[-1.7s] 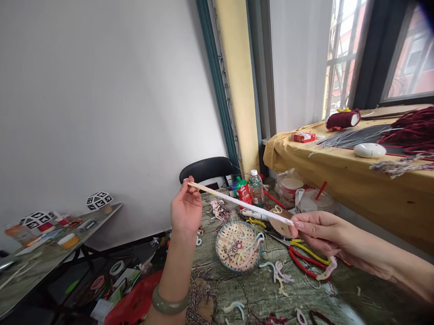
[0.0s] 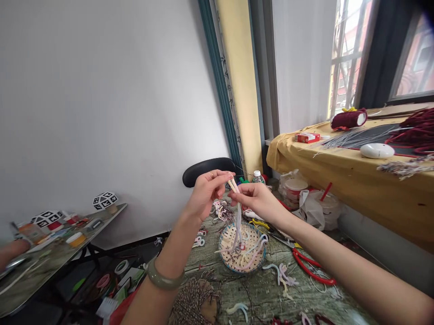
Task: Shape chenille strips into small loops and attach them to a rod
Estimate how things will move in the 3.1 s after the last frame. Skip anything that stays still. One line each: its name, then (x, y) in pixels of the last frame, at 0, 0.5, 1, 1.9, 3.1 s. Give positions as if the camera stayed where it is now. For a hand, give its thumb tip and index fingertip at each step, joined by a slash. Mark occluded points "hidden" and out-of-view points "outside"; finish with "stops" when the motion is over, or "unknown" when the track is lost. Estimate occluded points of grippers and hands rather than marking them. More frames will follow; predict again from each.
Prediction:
long pastel chenille strip: (238, 212) (236, 197) (272, 233) (212, 266) (254, 283)
red and yellow scissors: (307, 262) (307, 262) (307, 262) (307, 262) (312, 235)
left hand: (231, 175)/(232, 177) (203, 173)/(204, 174) (251, 209)/(252, 205) (185, 208)/(183, 205) (256, 238)/(256, 239)
right hand: (229, 195)/(231, 203) (261, 215)/(262, 226) (269, 214)/(272, 230) (315, 257)/(326, 273) (298, 247)/(303, 237)

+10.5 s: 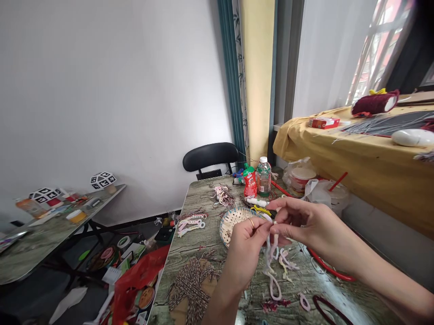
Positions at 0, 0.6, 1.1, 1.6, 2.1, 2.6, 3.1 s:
long pastel chenille strip: (271, 257) (267, 218) (289, 210) (286, 210) (274, 226) (279, 229) (261, 239)
left hand: (273, 222)/(284, 232) (266, 225)/(266, 241) (243, 237)/(243, 244) (225, 229)/(223, 234) (219, 230)/(215, 233) (219, 235)/(218, 236) (207, 226)/(205, 222)
right hand: (268, 224)/(263, 211) (296, 179)/(300, 183) (340, 177)/(343, 180) (346, 185)/(350, 188) (333, 221)/(336, 219) (342, 221)/(339, 220) (312, 251)/(313, 259)

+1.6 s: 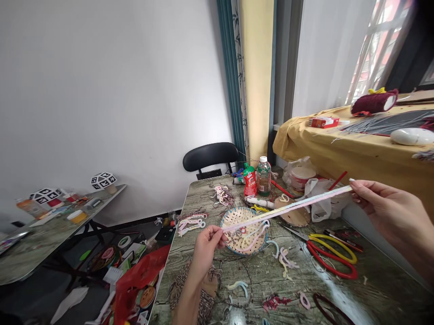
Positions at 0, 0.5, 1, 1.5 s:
long pastel chenille strip: (286, 209) (275, 225) (279, 228) (261, 238)
left hand: (226, 229)/(224, 233) (220, 229)/(216, 232) (220, 234)/(219, 235) (208, 225)/(206, 221)
right hand: (346, 184)/(349, 187) (333, 219)/(335, 218) (342, 220)/(339, 219) (312, 249)/(313, 258)

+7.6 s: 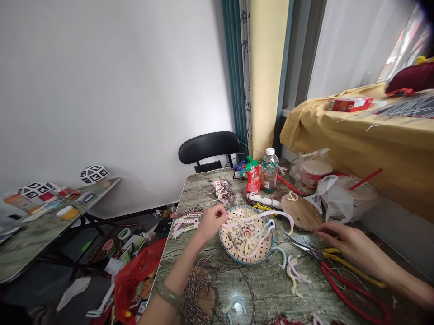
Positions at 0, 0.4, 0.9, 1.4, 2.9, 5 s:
red and green spouted pouch: (253, 177) (253, 177) (253, 177) (253, 177) (253, 177) (277, 266)
bunch of short chenille scraps: (295, 273) (296, 272) (322, 265) (341, 281) stops
thin white wire rod: hidden hidden hidden hidden (278, 228) outside
left hand: (231, 214)/(230, 214) (224, 242)/(226, 239) (224, 265)/(229, 268) (220, 262)/(225, 265) (247, 194)/(250, 194) (271, 229)/(266, 216)
right hand: (319, 232)/(316, 237) (290, 271)/(284, 271) (324, 249)/(321, 253) (277, 254)/(276, 258) (290, 231)/(285, 235) (305, 244)/(286, 229)

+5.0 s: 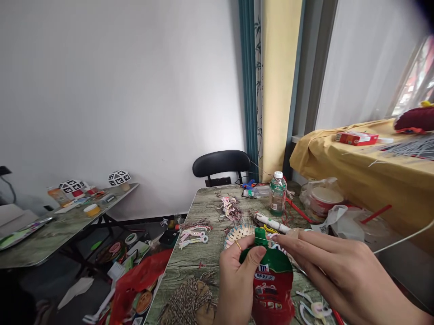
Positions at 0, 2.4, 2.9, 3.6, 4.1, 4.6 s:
red and green spouted pouch: (271, 282) (270, 297) (245, 288) (251, 268) (248, 187) (251, 195)
thin white wire rod: (393, 245) (347, 224) (316, 213) (291, 204) (315, 213) (311, 217)
left hand: (266, 244)/(264, 234) (268, 262)/(277, 270) (282, 259)/(276, 262) (261, 207)/(268, 217) (247, 169)/(244, 167) (249, 180)/(245, 177)
right hand: (291, 259)/(277, 245) (302, 285)/(290, 295) unknown

